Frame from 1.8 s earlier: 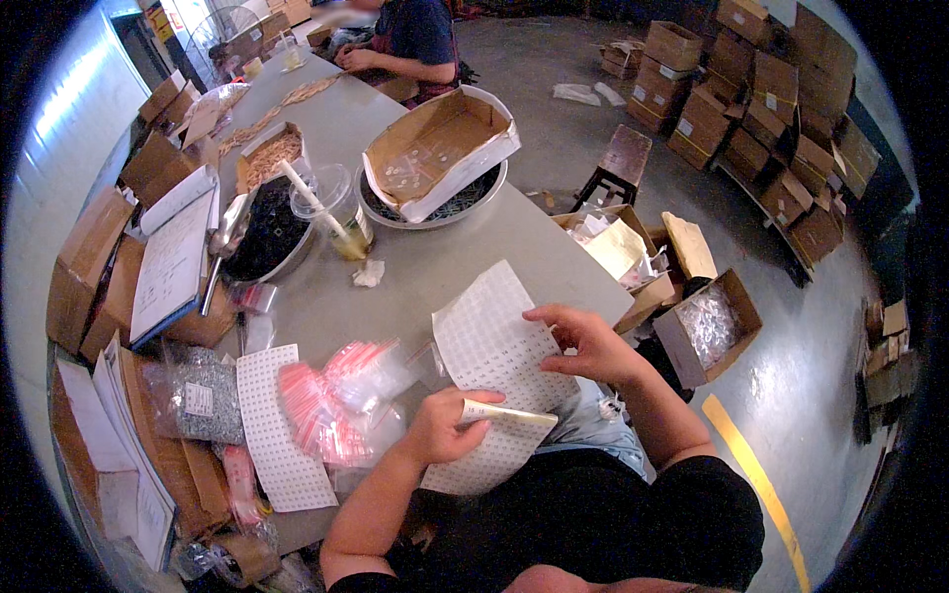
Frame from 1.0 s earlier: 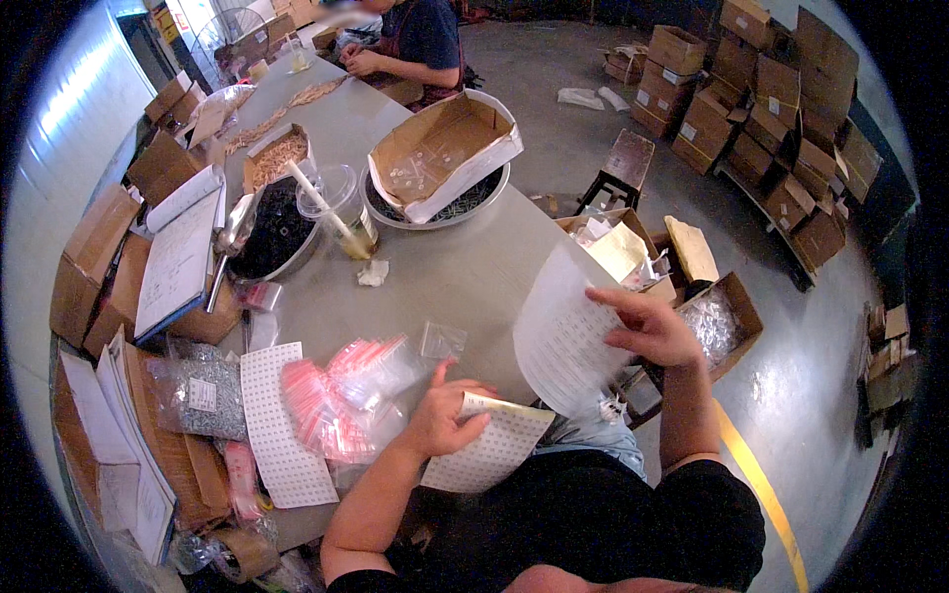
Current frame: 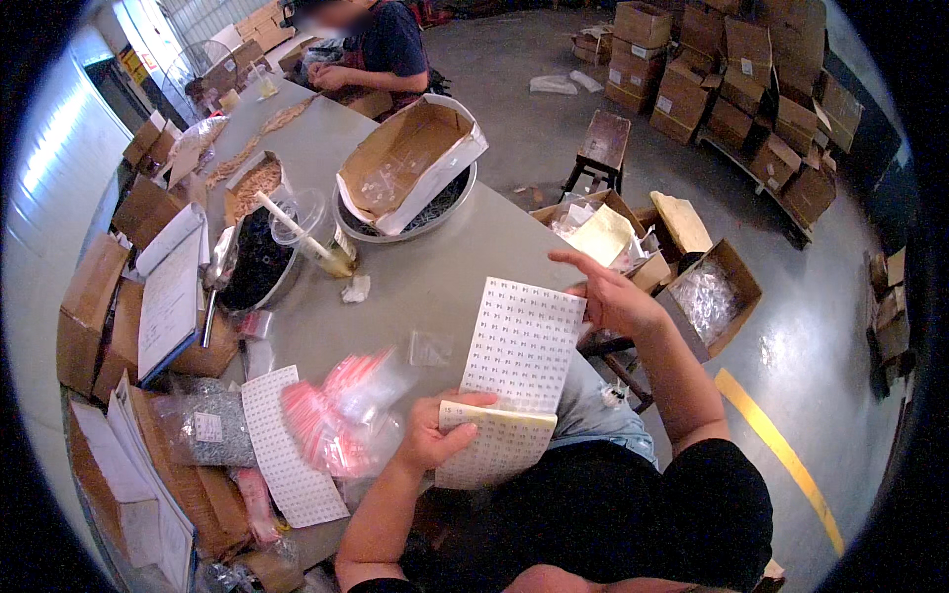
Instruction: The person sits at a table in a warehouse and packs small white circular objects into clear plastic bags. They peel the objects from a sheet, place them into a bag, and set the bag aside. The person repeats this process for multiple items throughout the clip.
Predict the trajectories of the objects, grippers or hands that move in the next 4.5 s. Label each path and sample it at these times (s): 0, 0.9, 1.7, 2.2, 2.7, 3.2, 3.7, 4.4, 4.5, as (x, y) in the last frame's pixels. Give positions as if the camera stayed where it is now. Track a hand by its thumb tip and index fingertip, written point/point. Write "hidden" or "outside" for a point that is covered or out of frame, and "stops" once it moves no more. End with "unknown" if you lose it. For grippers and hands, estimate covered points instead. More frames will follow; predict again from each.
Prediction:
white sticker sheet: (520, 345) (509, 336) (510, 337) (516, 342) (496, 374) (500, 374) (503, 384) (494, 378) (493, 379)
right hand: (582, 303)/(544, 274) (551, 360)/(539, 328) (555, 335)/(543, 327) (560, 320)/(548, 317) (535, 370)/(528, 368) (536, 362)/(531, 354) (529, 377)/(522, 354) (530, 372)/(533, 361) (530, 370)/(532, 358)

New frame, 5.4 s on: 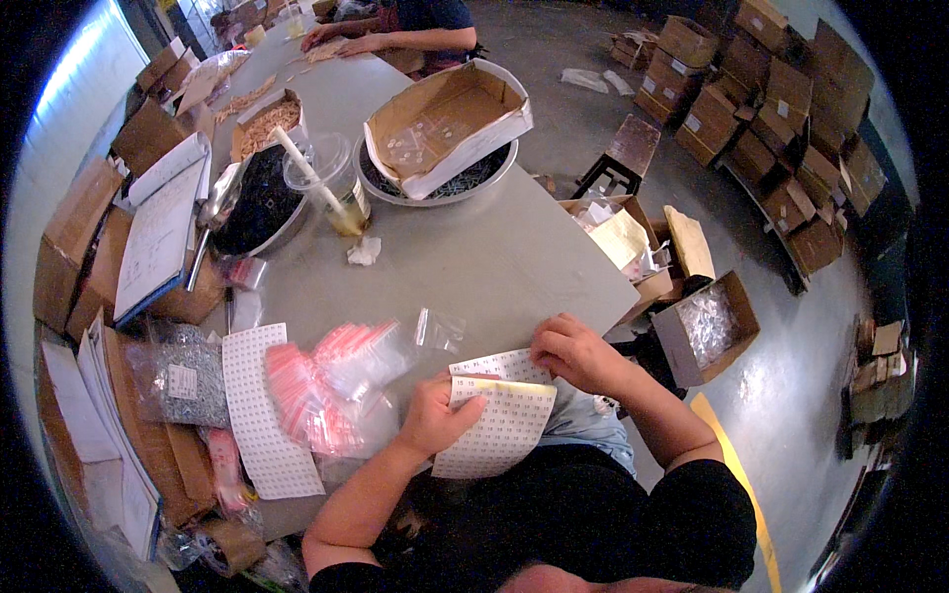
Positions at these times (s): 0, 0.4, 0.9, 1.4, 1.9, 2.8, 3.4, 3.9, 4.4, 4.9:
white sticker sheet: (500, 368) (501, 371) (501, 369) (503, 365) (500, 367) (507, 372) (522, 386) (527, 385) (513, 368) (496, 365)
left hand: (481, 401)/(491, 383) (484, 402)/(493, 381) (485, 401)/(493, 383) (481, 402)/(489, 382) (478, 400)/(488, 380) (484, 408)/(495, 390) (494, 414)/(502, 397) (502, 416)/(509, 403) (493, 407)/(501, 389) (488, 403)/(494, 384)
right hand: (542, 362)/(539, 355) (545, 367)/(542, 348) (543, 361)/(537, 342) (548, 363)/(553, 336) (544, 354)/(555, 323) (546, 359)/(553, 334) (520, 338)/(522, 313) (437, 332)/(436, 317) (458, 310)/(463, 294) (527, 374)/(520, 351)

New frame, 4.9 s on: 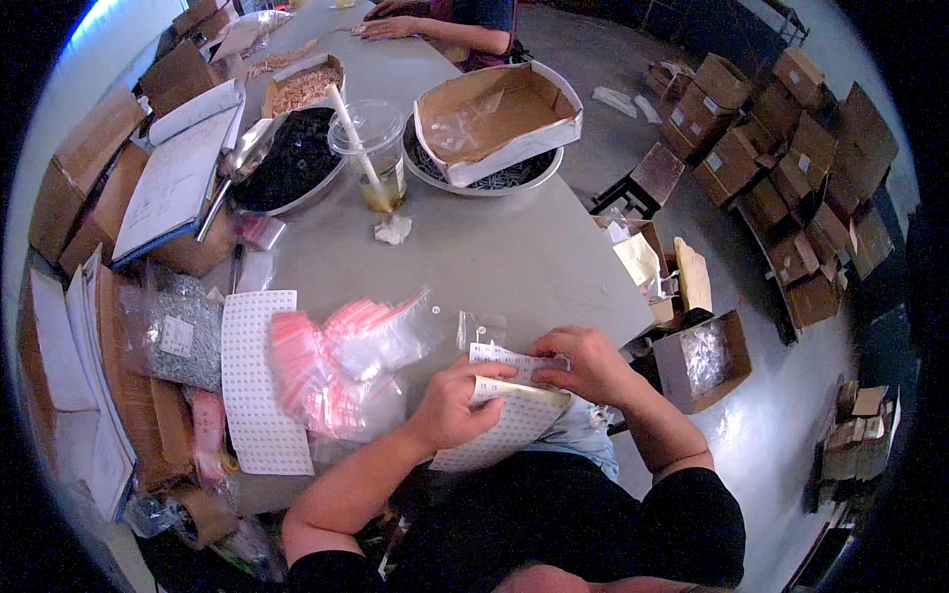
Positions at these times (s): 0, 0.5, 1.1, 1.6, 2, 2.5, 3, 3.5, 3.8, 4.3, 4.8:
white sticker sheet: (512, 365) (533, 381) (538, 393) (536, 379) (533, 378) (541, 379) (537, 371) (525, 347) (521, 352) (526, 342) (525, 343)
small clear zip bag: (420, 319) (420, 319) (420, 319) (420, 319) (420, 319) (405, 332) (473, 286) (488, 332) stops
left hand: (500, 401)/(508, 384) (491, 410)/(511, 387) (501, 427)/(522, 417) (499, 411)/(508, 396) (500, 406)/(508, 391) (508, 413)/(509, 403) (507, 403)/(514, 392) (497, 390)/(500, 375) (499, 399)/(502, 381) (494, 400)/(497, 374) (501, 397)/(502, 382)
right hand: (540, 378)/(537, 354) (553, 376)/(544, 362) (550, 378)/(541, 365) (548, 369)/(540, 353) (548, 369)/(549, 358) (418, 335)/(415, 328) (469, 284)/(477, 251) (546, 403)/(545, 367) (537, 395)/(534, 370) (496, 393)/(492, 376) (510, 397)/(493, 380)

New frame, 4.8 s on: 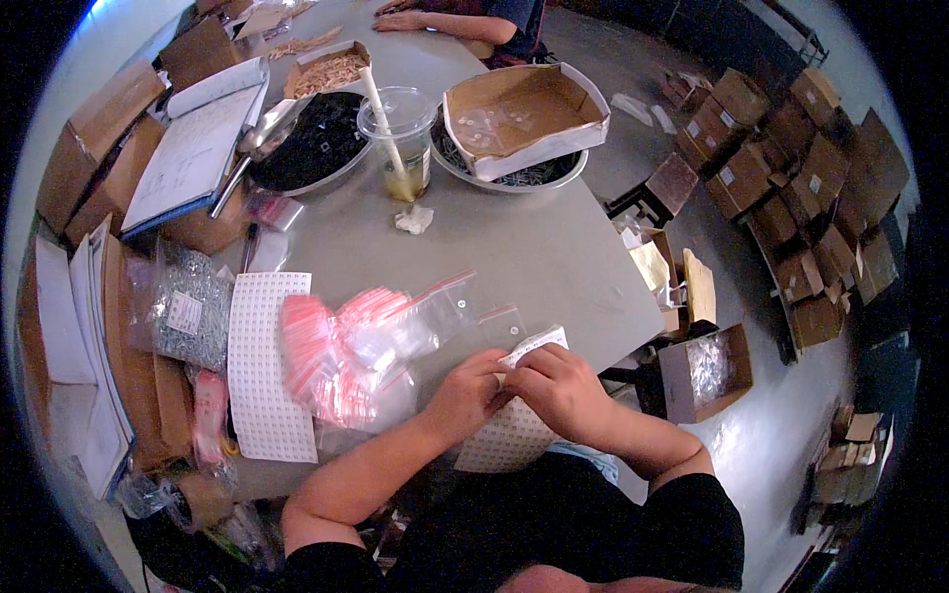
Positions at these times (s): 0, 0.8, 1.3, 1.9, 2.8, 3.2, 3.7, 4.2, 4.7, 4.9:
folded sticker sheet with yellow backing: (507, 434) (541, 430) (542, 434) (528, 418) (525, 423) (527, 418) (538, 435) stops
white sticker sheet: (540, 341) (570, 406) (573, 415) (556, 352) (549, 370) (548, 367) (563, 406) (567, 422) stops
small clear zip bag: (451, 305) (451, 305) (451, 305) (451, 305) (451, 305) (451, 305) (451, 305) (455, 301) (500, 302) (511, 302)
left hand: (512, 394)/(514, 378) (524, 435)/(537, 429) (532, 444)/(541, 432) (525, 403)/(528, 386) (517, 405)/(515, 392) (515, 402)/(509, 388) (526, 426)/(524, 411) (536, 447)/(531, 432) stops
right hand: (524, 393)/(508, 376) (503, 322)/(505, 305) (506, 353)/(506, 335) (567, 413)/(563, 383) (567, 409)/(571, 392) (578, 405)/(580, 389) (592, 376)/(603, 364) (476, 283)/(478, 267) (522, 310)/(520, 291) (530, 306)/(532, 293)

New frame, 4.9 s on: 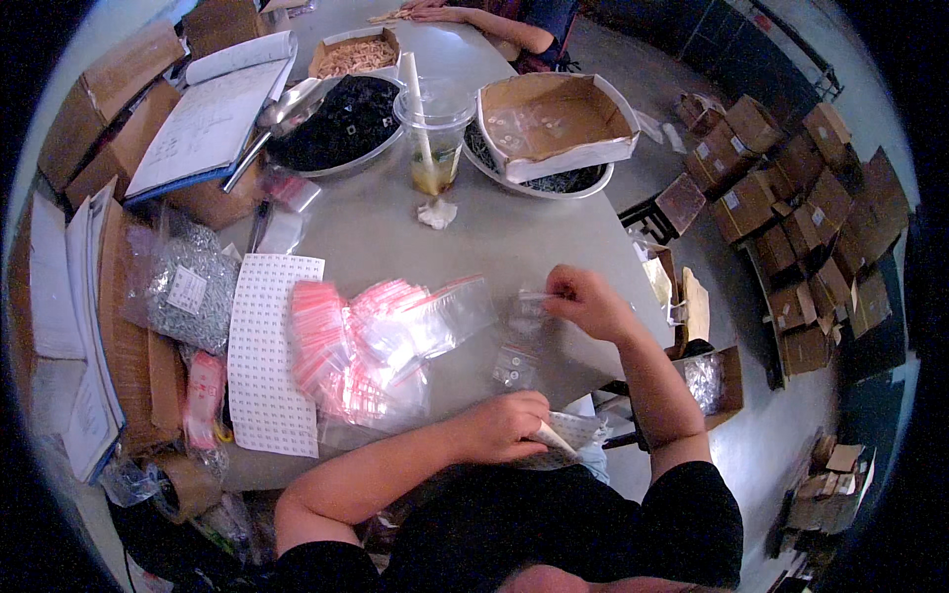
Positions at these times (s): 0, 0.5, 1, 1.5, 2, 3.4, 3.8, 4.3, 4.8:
folded sticker sheet with yellow backing: (549, 445) (547, 440) (542, 419) (543, 416) (543, 416) (535, 417) (529, 418) (514, 419) (515, 420)
white sticker sheet: (578, 430) (577, 421) (570, 377) (563, 360) (553, 370) (546, 374) (535, 380) (513, 369) (522, 371)
left hand: (542, 452)/(540, 438) (542, 449)/(546, 434) (535, 420)/(539, 402) (531, 405)/(539, 376) (529, 415)/(538, 385) (526, 411)/(535, 393) (521, 410)/(528, 395) (514, 401)/(513, 387) (515, 400)/(513, 385)
right hand: (546, 313)/(549, 300) (538, 279)/(545, 273) (556, 314)/(546, 280) (578, 365)/(583, 339) (573, 385)/(570, 359) (568, 380)/(572, 367) (564, 372)/(563, 358) (551, 376)/(549, 365) (560, 319)/(563, 312)

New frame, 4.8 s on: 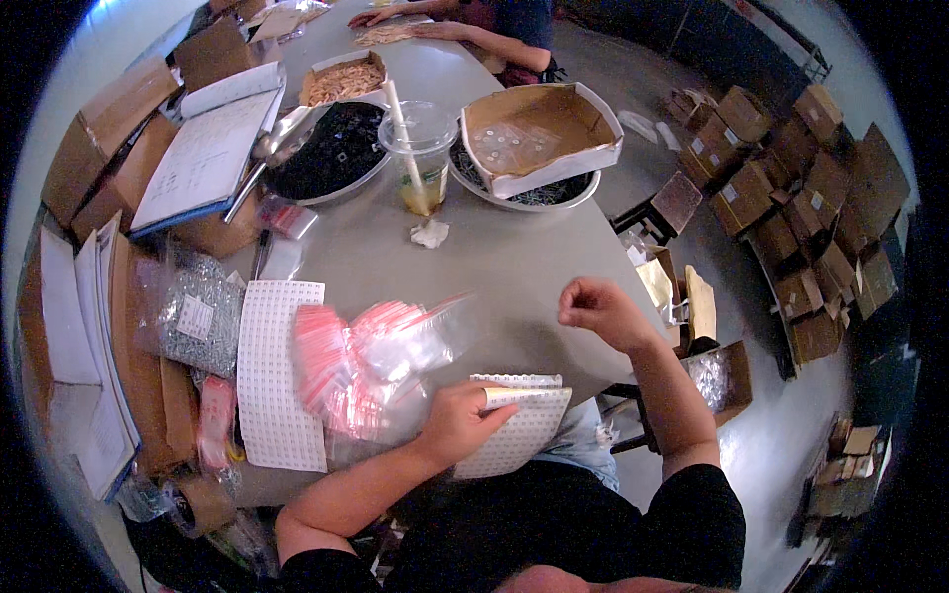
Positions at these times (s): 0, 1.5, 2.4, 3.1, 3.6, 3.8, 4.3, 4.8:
white sticker sheet: (519, 381) (515, 375) (516, 376) (515, 364) (501, 378) (500, 379) (514, 375) (514, 377)
small clear zip bag: (457, 322) (457, 322) (463, 313) (502, 301) stops
right hand: (553, 328)/(556, 321) (556, 371)/(557, 355) (466, 323)/(472, 298) (543, 409)/(538, 382) (543, 399)/(543, 387) (543, 398)/(543, 388) (539, 335)/(536, 326) (523, 302)/(522, 285)

